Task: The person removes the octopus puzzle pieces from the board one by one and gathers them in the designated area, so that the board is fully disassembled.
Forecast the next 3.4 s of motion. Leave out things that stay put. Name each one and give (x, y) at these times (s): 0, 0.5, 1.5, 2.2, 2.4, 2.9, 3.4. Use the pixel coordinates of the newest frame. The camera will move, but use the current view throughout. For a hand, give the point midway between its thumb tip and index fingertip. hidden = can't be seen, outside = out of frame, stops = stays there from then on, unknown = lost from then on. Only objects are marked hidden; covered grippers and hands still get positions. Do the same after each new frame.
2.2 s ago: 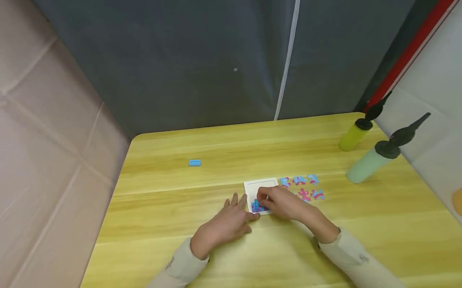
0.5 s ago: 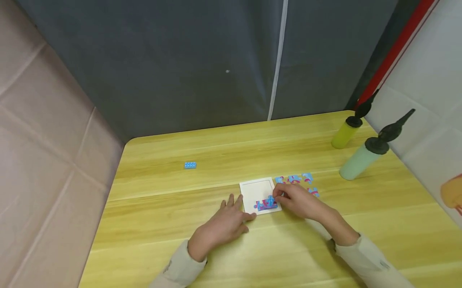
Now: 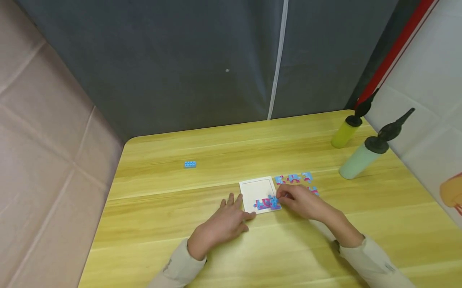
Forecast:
mostly blue corner puzzle piece: (274, 202) (279, 205) (289, 210) (291, 210) (290, 211) (290, 211) hidden
right hand: (280, 203) (284, 204) (294, 208) (294, 207) (293, 205) (279, 203) (268, 203)

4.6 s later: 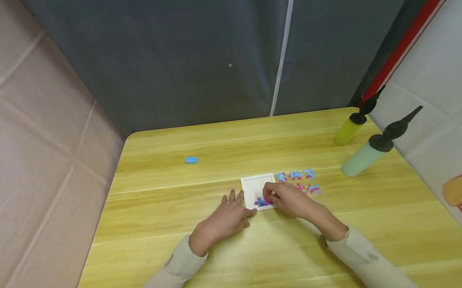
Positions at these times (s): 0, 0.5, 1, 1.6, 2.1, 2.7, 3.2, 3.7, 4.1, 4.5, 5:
blue and purple edge puzzle piece: (263, 201) (267, 199) (271, 198) (274, 198) (280, 200) (284, 200) (287, 202) (293, 202) (297, 205) (300, 205) (305, 205)
right hand: (267, 201) (272, 200) (276, 199) (280, 199) (284, 200) (289, 199) (292, 200) (299, 200) (303, 202) (305, 202) (311, 202)

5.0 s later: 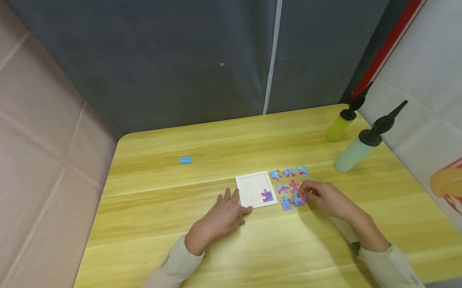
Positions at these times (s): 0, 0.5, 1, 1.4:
right hand: (305, 198) (305, 198) (303, 198) (290, 196)

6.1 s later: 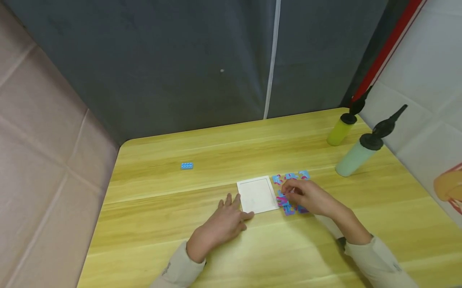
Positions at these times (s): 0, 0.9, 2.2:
magenta and blue corner puzzle piece: (282, 199) (292, 199) (308, 201)
right hand: (286, 199) (296, 198) (312, 197)

